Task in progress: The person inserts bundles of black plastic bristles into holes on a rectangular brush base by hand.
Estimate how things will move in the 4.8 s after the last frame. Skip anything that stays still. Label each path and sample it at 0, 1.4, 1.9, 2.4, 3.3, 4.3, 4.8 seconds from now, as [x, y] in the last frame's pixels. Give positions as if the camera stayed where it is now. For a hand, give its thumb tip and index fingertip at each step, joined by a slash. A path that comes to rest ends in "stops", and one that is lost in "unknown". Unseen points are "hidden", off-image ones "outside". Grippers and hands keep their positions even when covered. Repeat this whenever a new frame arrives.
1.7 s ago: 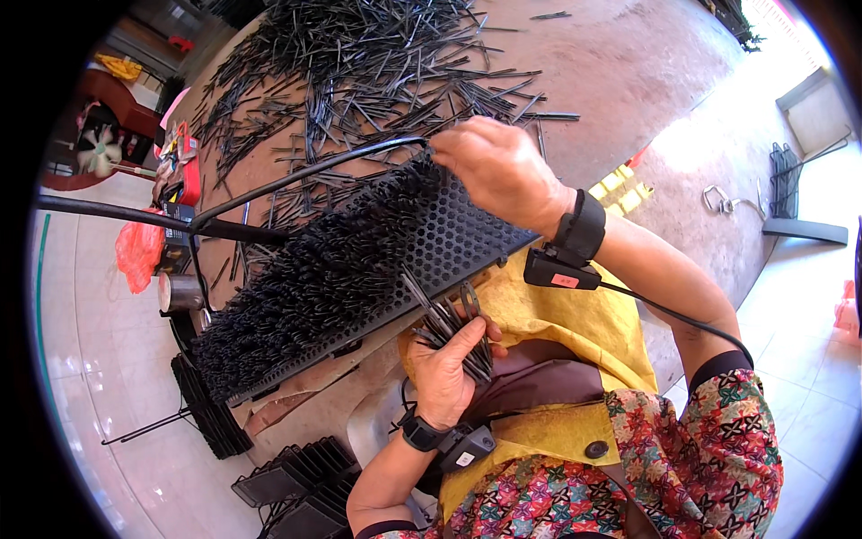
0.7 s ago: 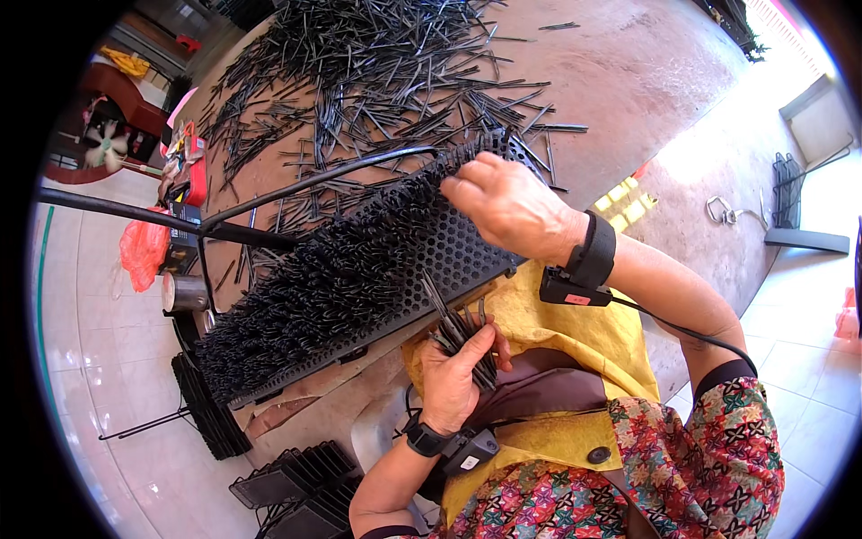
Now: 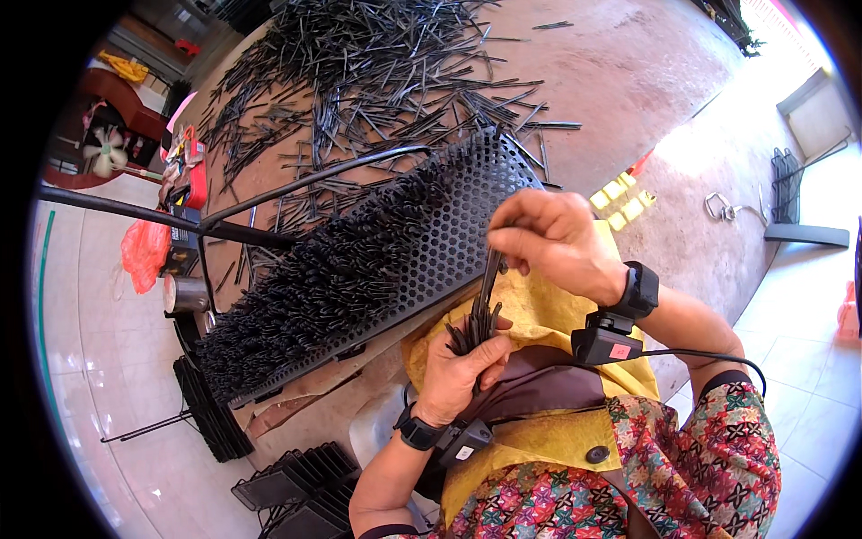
bundle of black plastic bristles: [474, 340] [451, 336] [451, 339] [449, 334] [463, 340] [450, 331] [446, 337]
left hand: [501, 337]/[505, 323] [473, 326]/[471, 325] [476, 326]/[469, 325] [465, 320]/[466, 308] [476, 330]/[476, 313] [468, 323]/[467, 310] [458, 324]/[458, 308]
right hand: [493, 245]/[492, 240] [483, 177]/[477, 152] [443, 226]/[435, 203] [481, 228]/[483, 210] [469, 283]/[464, 268] [463, 295]/[459, 277] [444, 229]/[430, 207]

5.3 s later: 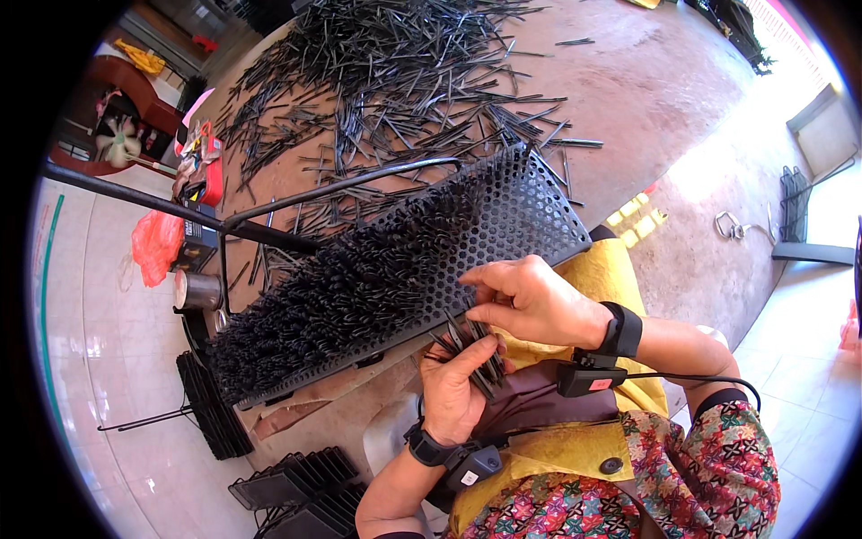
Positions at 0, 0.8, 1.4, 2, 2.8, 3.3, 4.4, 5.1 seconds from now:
bundle of black plastic bristles: [471, 350] [457, 342] [477, 349] [491, 368] [483, 349] [481, 351] [478, 350] [468, 351]
black plastic bristle: hidden hidden hidden [527, 311] [482, 218] hidden hidden hidden
left hand: [488, 338]/[485, 325] [463, 337]/[478, 332] [496, 348]/[500, 326] [519, 353]/[524, 350] [496, 347]/[498, 336] [495, 346]/[497, 337] [494, 346]/[490, 339] [488, 340]/[486, 334]
right hand: [475, 315]/[465, 280] [518, 309]/[518, 293] [507, 327]/[502, 300] [540, 282]/[545, 262] [488, 227]/[490, 209] [488, 304]/[491, 281] [509, 210]/[503, 195] [530, 276]/[530, 259]

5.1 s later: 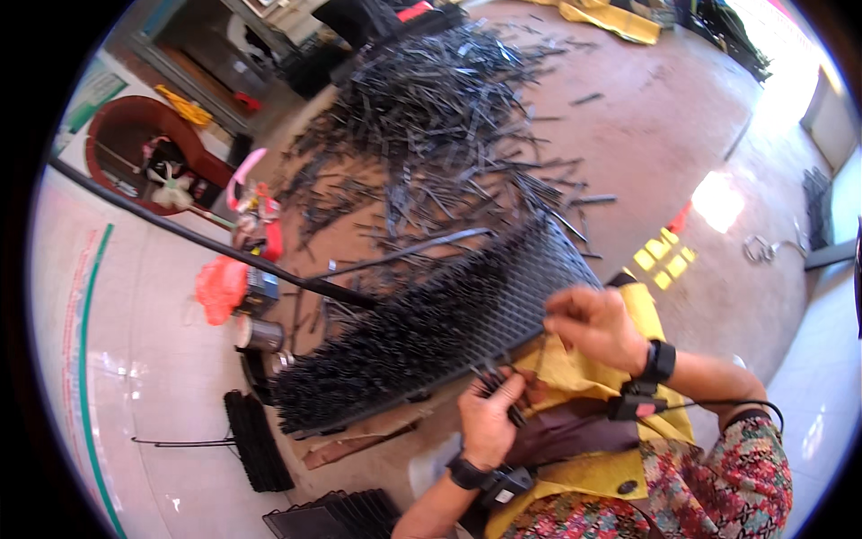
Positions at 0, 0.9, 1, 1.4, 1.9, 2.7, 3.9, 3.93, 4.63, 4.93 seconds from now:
bundle of black plastic bristles: [501, 391] [515, 384] [519, 382] [516, 384] [511, 382] [522, 383] [526, 386] [523, 385] [533, 385] [521, 378]
left hand: [519, 381]/[517, 376] [529, 370]/[532, 360] [531, 370]/[536, 359] [522, 370]/[528, 363] [515, 377]/[519, 368] [525, 371]/[529, 369] [532, 373]/[546, 368] [528, 371]/[542, 366] [536, 373]/[548, 368] [523, 373]/[529, 362]
right hand: [549, 324]/[549, 310] [534, 282]/[531, 262] [533, 322]/[529, 298] [553, 246]/[555, 237] [513, 266]/[510, 249] [509, 284]/[504, 262] [555, 351]/[554, 342] [561, 346]/[560, 335] [548, 348]/[543, 336] [575, 222]/[578, 207]

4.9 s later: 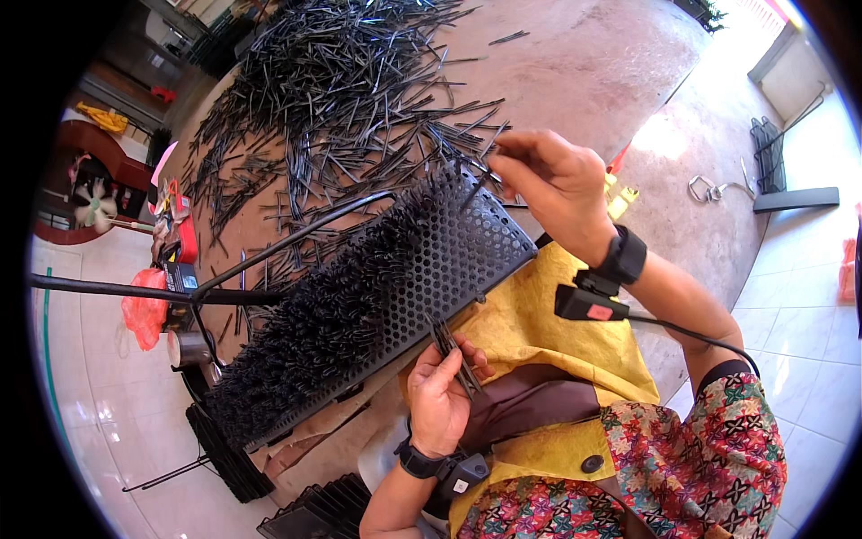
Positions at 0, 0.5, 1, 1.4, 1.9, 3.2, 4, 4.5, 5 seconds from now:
bundle of black plastic bristles: [454, 357] [455, 358] [454, 358] [457, 347] [458, 349] [462, 344] [454, 328] [479, 352] [482, 357]
black plastic bristle: [477, 186] [438, 181] hidden hidden hidden hidden hidden hidden hidden
left hand: [455, 351]/[461, 337] [458, 356]/[460, 341] [463, 352]/[460, 338] [459, 347]/[461, 327] [459, 344]/[463, 323] [459, 344]/[477, 333] [451, 341]/[475, 333] [488, 350]/[499, 343] [483, 355]/[500, 338]
right hand: [494, 170]/[496, 151] [431, 164]/[428, 147] [461, 310]/[459, 287] [474, 182]/[478, 158] [448, 219]/[443, 198] [444, 306]/[428, 273] [491, 411]/[482, 390] [486, 332]/[484, 310] [490, 331]/[485, 317]

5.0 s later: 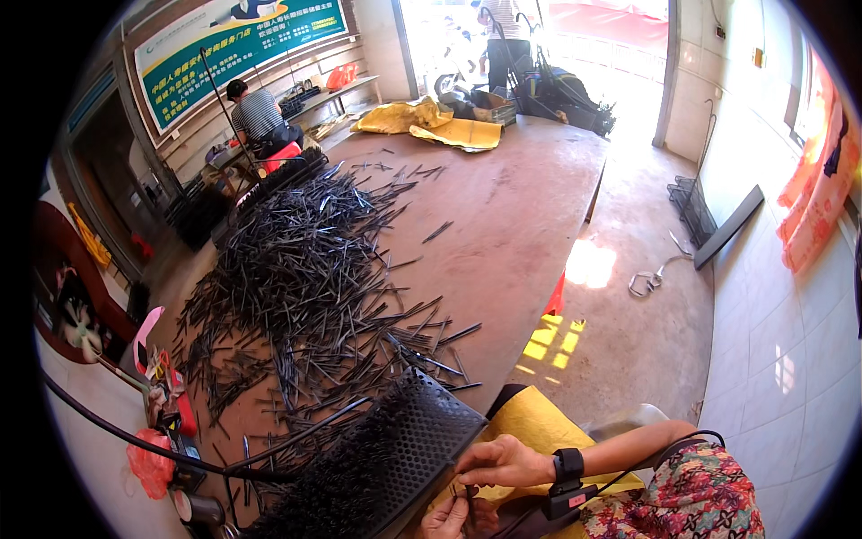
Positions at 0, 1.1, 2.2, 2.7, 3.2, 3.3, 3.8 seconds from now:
left hand: [465, 500]/[475, 486] [451, 503]/[462, 491] [455, 510]/[465, 500] stops
right hand: [464, 482]/[459, 474] [425, 369]/[421, 362] [434, 486]/[433, 475] [451, 504]/[446, 498] [450, 488]/[447, 483] [451, 487]/[447, 483] [454, 470]/[455, 463]

